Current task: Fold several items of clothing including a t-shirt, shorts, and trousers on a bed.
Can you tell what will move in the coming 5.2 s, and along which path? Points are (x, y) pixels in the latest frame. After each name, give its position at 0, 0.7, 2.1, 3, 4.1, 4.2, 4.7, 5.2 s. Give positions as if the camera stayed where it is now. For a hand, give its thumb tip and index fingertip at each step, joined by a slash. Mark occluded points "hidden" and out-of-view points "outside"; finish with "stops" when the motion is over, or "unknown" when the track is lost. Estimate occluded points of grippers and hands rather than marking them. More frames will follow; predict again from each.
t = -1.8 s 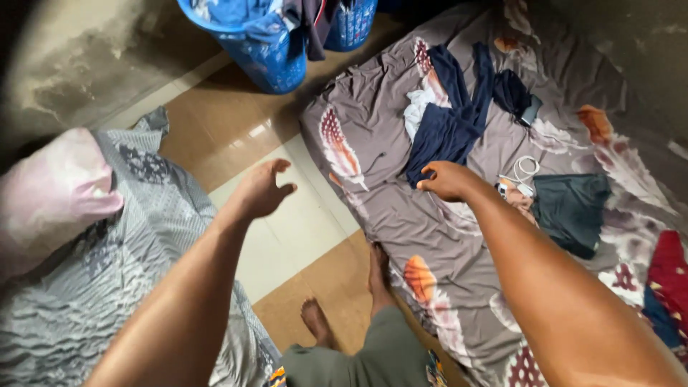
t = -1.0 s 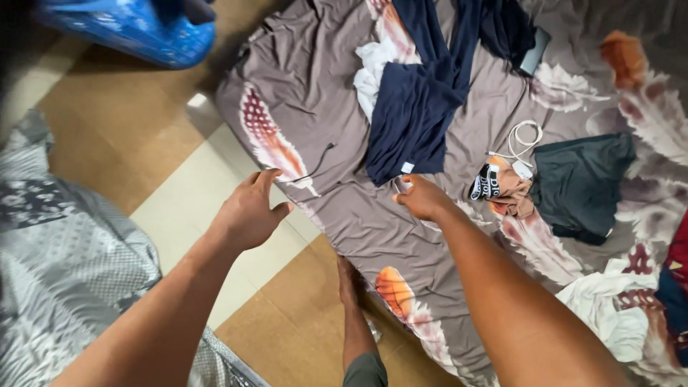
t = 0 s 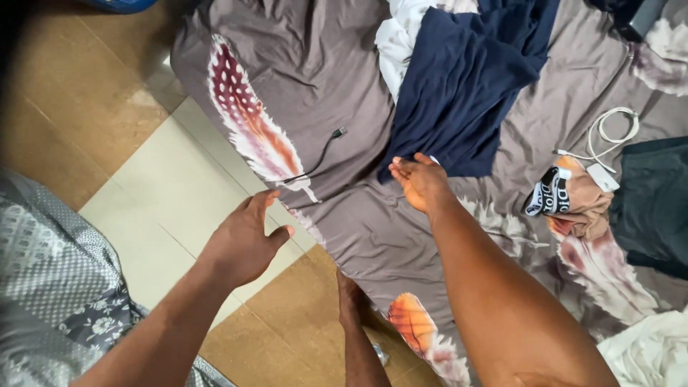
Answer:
navy blue trousers: (462, 88) hidden outside outside outside outside outside outside
left hand: (290, 228)/(271, 191) (226, 318)/(251, 288) outside outside outside outside outside outside
right hand: (399, 163)/(413, 156) (281, 334)/(274, 335) outside unknown

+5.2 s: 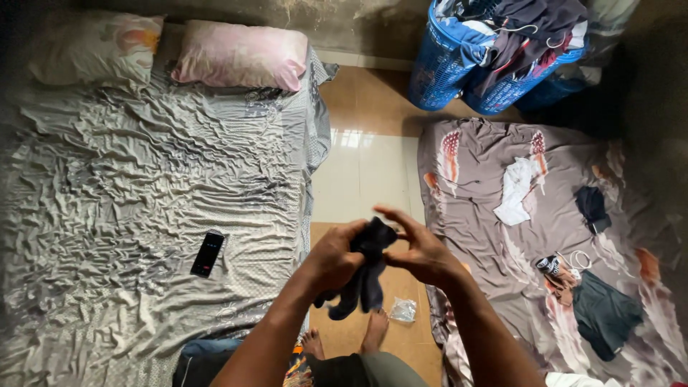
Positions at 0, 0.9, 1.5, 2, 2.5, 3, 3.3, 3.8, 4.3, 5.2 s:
navy blue trousers: (365, 263) (379, 246) (392, 236) (375, 233) (374, 247) (364, 243) (399, 239) (408, 276) (383, 352) outside
left hand: (359, 254)/(376, 235) (346, 229)/(349, 227) (363, 227)/(369, 227) (377, 235)/(370, 214) (385, 223)/(378, 214) (363, 211)/(354, 204) (385, 246)/(391, 224) (364, 288)/(371, 292) (346, 279)/(363, 291) outside
right hand: (383, 255)/(378, 213) (436, 231)/(430, 222) (417, 215)/(415, 204) (385, 239)/(382, 222) (392, 237)/(390, 214) (401, 235)/(405, 229) (377, 258)/(371, 250) (419, 272)/(405, 273) (460, 330)/(440, 330) (414, 376)/(385, 382)

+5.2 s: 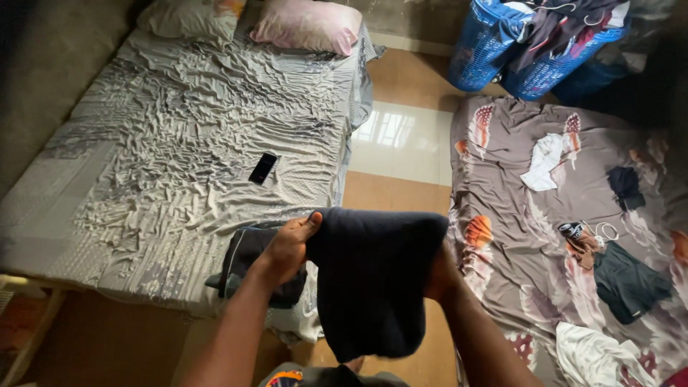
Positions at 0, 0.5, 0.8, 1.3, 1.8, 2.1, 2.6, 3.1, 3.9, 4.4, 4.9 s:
navy blue trousers: (374, 274) (328, 265) (339, 264) (341, 259) (315, 259) (303, 249) (292, 244) (299, 207) (359, 214) (362, 253) (378, 228)
left hand: (319, 213)/(331, 238) (286, 216)/(308, 233) (300, 228)/(311, 234) (271, 220)/(284, 222) (267, 178)/(291, 187) (287, 181)/(307, 183) (293, 214)/(299, 202) (332, 218)/(325, 192) (328, 212)/(341, 199) (329, 223)/(353, 230) (338, 224)/(352, 211)
right hand: (420, 234)/(396, 239) (377, 229)/(355, 231) (387, 234)/(362, 231) (401, 243)/(373, 241) (398, 213)/(369, 216) (373, 188)/(350, 197) (357, 209)/(364, 200) (354, 220)/(320, 224) (411, 218)/(384, 209) (409, 220)/(381, 226) (460, 246)/(403, 228)

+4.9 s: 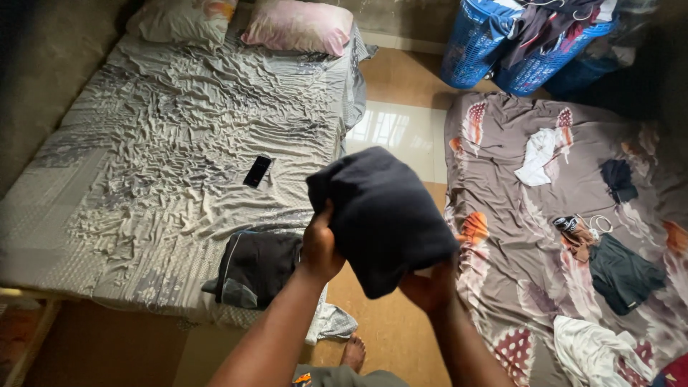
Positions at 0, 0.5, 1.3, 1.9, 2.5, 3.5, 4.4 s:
navy blue trousers: (381, 219) (393, 208) (381, 227) (374, 228) (370, 234) (328, 241) (297, 237)
left hand: (341, 216)/(355, 203) (348, 223)/(348, 209) (349, 212)/(361, 223) (325, 209)/(329, 236) (345, 221)/(355, 230) (283, 228)/(297, 235) (244, 227)/(233, 199)
right hand: (462, 234)/(406, 219) (425, 220)/(417, 227) (409, 220)/(395, 225) (423, 209)/(412, 218) (417, 213)/(405, 211) (382, 210)/(376, 216) (345, 214)/(335, 226)

